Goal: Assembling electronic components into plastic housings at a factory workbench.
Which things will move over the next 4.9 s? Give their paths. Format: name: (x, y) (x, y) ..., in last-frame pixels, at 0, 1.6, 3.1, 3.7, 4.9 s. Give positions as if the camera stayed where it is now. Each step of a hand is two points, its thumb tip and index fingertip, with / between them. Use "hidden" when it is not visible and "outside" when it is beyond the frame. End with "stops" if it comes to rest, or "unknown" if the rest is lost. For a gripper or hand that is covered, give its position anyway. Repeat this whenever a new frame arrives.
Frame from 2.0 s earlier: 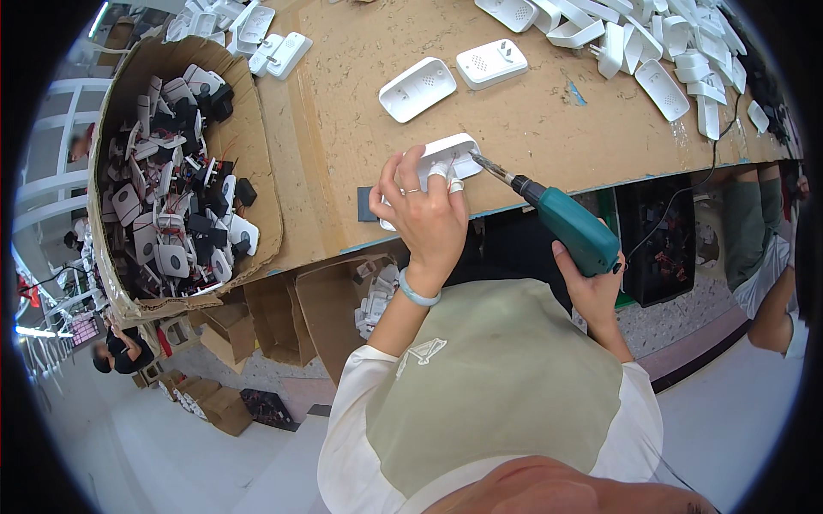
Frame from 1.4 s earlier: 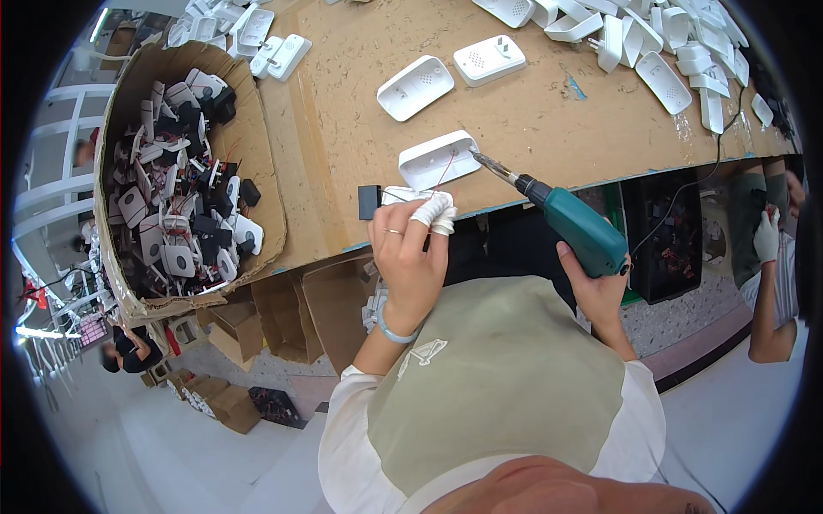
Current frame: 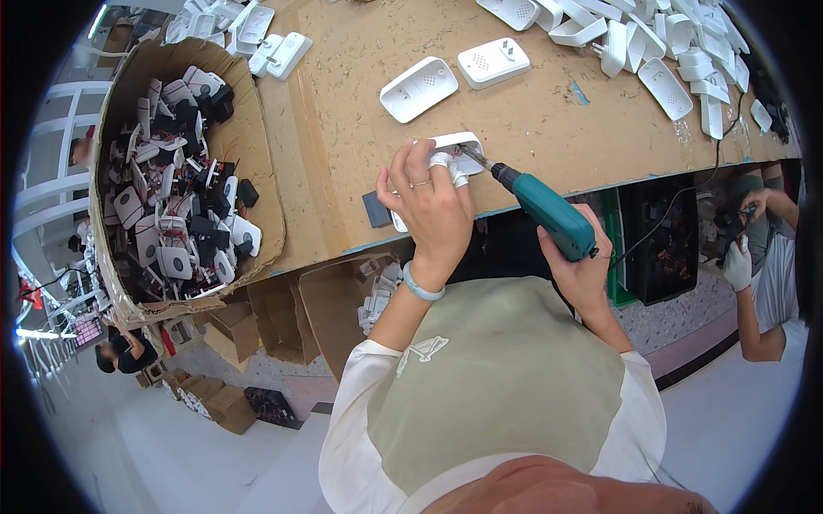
green soldering gun: (552, 215) (553, 211) (584, 201) (600, 204) (603, 190)
white plastic housing: (455, 154) (456, 154) (455, 151) (426, 183) hidden
white faceplate with wired black speaker: (396, 217) (396, 217) (396, 217) (434, 232) hidden
left hand: (454, 177)/(445, 172) (452, 177)/(446, 169) (458, 171)/(443, 160) (414, 197)/(406, 183) (407, 263)/(411, 255)
right hand: (544, 229)/(554, 218) (546, 228)/(553, 218) (563, 225)/(577, 219) (576, 224)/(586, 215) (577, 213)/(587, 204)

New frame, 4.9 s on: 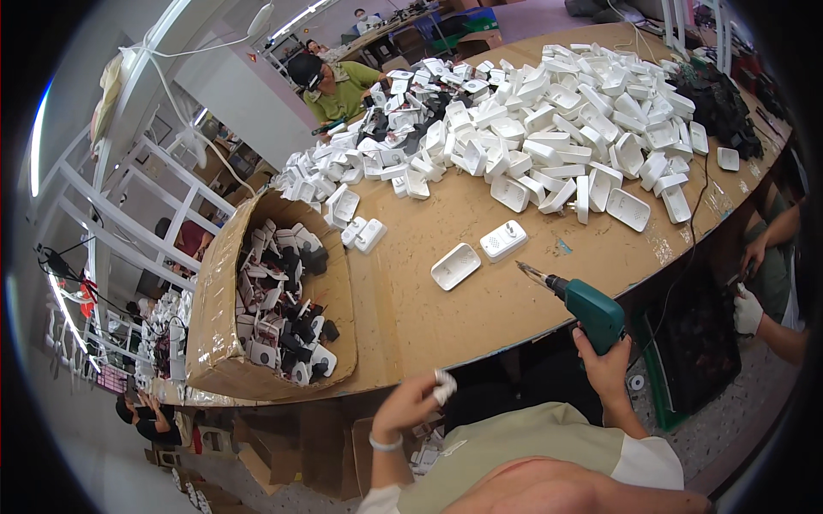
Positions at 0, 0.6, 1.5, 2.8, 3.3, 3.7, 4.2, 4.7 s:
green soldering gun: (592, 311) (649, 302) (650, 282) (626, 251) (650, 269) (645, 275) (610, 296) (602, 296)
white plastic housing: (503, 239) (503, 239) (495, 290) (485, 288) stops
white faceplate with wired black speaker: hidden hidden hidden hidden (390, 282) (436, 315) (434, 313) (408, 336)
white faceplate with gray button and speaker: hidden hidden hidden hidden (354, 312) (380, 346) stops
bunch of wired white faceplates: hidden hidden hidden (318, 248) (348, 268) (349, 290) stops
left hand: (448, 392)/(452, 387) (518, 287)/(518, 277) (481, 294)/(482, 283) (313, 246)/(294, 235) (385, 286)/(374, 275) (445, 331)/(426, 317) (451, 320)/(446, 311) (446, 321)/(434, 307)
right hand: (574, 334)/(582, 326) (627, 317)/(632, 311) (623, 300)/(626, 293) (606, 270)/(609, 265) (626, 286)/(628, 278) (618, 294)/(622, 286) (584, 318)/(591, 304) (577, 320)/(583, 304)

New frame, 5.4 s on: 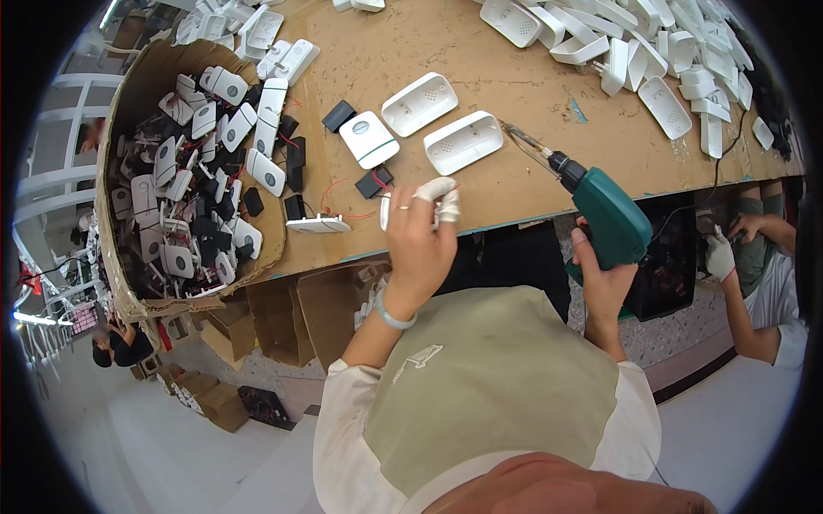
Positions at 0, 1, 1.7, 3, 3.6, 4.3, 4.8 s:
green soldering gun: (608, 215) (564, 206) (555, 207) (597, 225) (599, 222) (567, 199) (560, 195)
white plastic housing: (463, 141) (474, 135) (475, 133) (466, 136) (466, 136) (475, 128) (476, 128)
white faceplate with wired black speaker: (387, 212) (410, 207) (410, 207) (443, 192) (411, 204) stops
left hand: (447, 198)/(446, 185) (460, 161)/(456, 152) (460, 160)/(458, 156) (483, 191)/(441, 156) (463, 172)/(463, 155) (471, 155)/(462, 146) (467, 155)/(461, 144)
right hand: (579, 230)/(587, 215) (555, 219)/(565, 208) (557, 224)/(567, 213) (576, 237)/(587, 226) (576, 234)/(586, 226) (558, 213)/(569, 202) (556, 212)/(564, 197)

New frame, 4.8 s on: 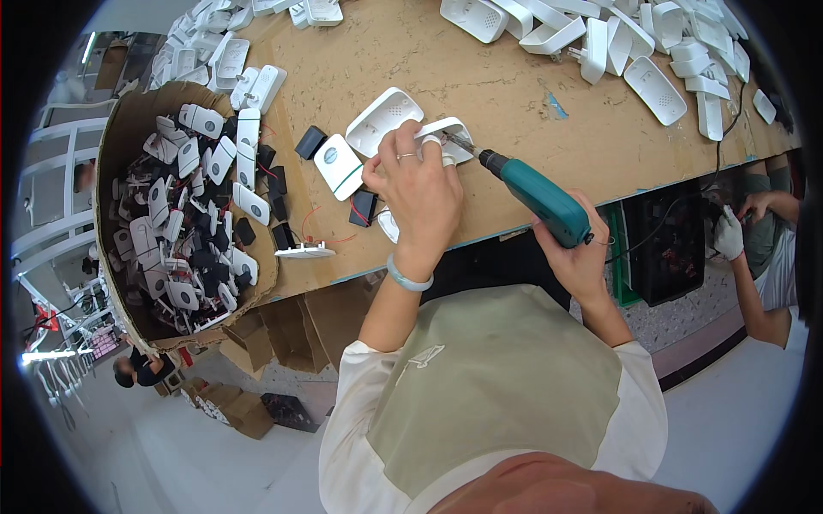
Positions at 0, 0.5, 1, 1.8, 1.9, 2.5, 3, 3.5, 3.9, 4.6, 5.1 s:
green soldering gun: (543, 200) (542, 200) (542, 199) (540, 200) (540, 200) (578, 218) (608, 221) (574, 216) (726, 227) (754, 297) (749, 276)
white plastic housing: (445, 140) (445, 140) (444, 140) (444, 139) (444, 140) (446, 137) (453, 217) (368, 310) hidden hidden hidden
white faceplate with wired black speaker: (388, 225) (388, 225) (388, 225) (388, 225) (388, 225) (388, 225) (393, 255) hidden hidden hidden hidden
bunch of white plastic housings: (526, 19) (526, 19) (526, 19) (526, 19) (526, 19) (526, 19) (526, 19) (526, 19) (526, 19) outside (352, 39)
left hand: (442, 165)/(435, 155) (442, 166)/(434, 155) (442, 165)/(435, 155) (441, 165)/(435, 153) (441, 165)/(435, 153) (442, 163)/(435, 152) (445, 237)/(441, 219) (367, 320)/(366, 319) (435, 278)/(428, 264) (608, 34)/(614, 32) (446, 35)/(455, 23)
right hand: (540, 218)/(547, 203) (541, 218)/(548, 203) (541, 219)/(549, 204) (540, 220)/(550, 205) (540, 220)/(549, 205) (558, 233)/(569, 216) (574, 240)/(586, 226) (549, 240)/(564, 224) (688, 213)/(696, 205) (735, 268)/(741, 259) (715, 250)/(722, 236)

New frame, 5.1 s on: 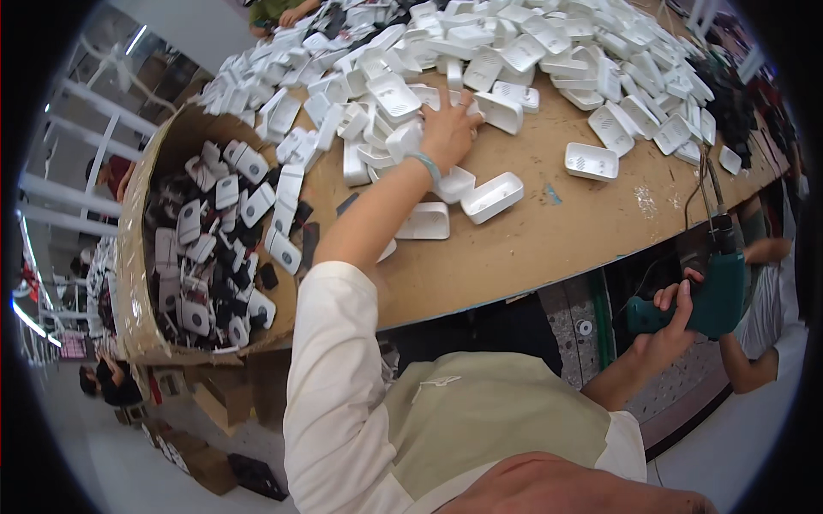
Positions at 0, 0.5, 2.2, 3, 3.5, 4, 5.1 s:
green soldering gun: (718, 292) (679, 257) (509, 301) (505, 299) (504, 299) (506, 298) (548, 306)
white plastic housing: (423, 221) hidden (439, 242) (441, 243) (442, 243) (441, 244) (436, 248)
bunch of white plastic housings: (401, 122) (354, 167) stops
left hand: (468, 130)/(476, 120) (425, 203)/(432, 176) (425, 269)/(416, 257) (427, 269)/(418, 266) (428, 268)/(418, 263) (430, 267)/(419, 262) (421, 258)/(410, 259)
right hand: (684, 281)/(689, 270) (639, 262)/(643, 246) (505, 314)/(510, 301) (506, 313)/(511, 301) (507, 313)/(509, 301) (507, 314)/(511, 302) (530, 323)/(537, 309)

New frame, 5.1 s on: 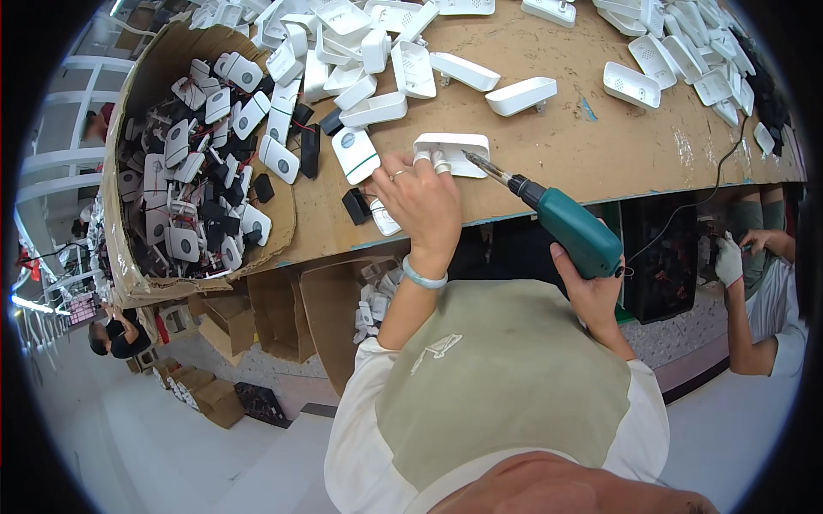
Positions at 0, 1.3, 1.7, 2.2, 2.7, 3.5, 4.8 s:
green soldering gun: (576, 231) (566, 237) (545, 230) (526, 219) (525, 220) (524, 221) (713, 223)
left hand: (435, 165)/(422, 165) (437, 181)/(433, 168) (436, 178)/(425, 172) (436, 177)/(427, 176) (438, 176)/(428, 177) (441, 177)/(427, 177) (599, 95)/(603, 75)
right hand: (555, 247)/(564, 233) (547, 254)/(556, 238) (536, 243)/(544, 228) (525, 235)/(532, 220) (526, 239)/(531, 223) (526, 239)/(531, 226) (710, 223)/(701, 221)

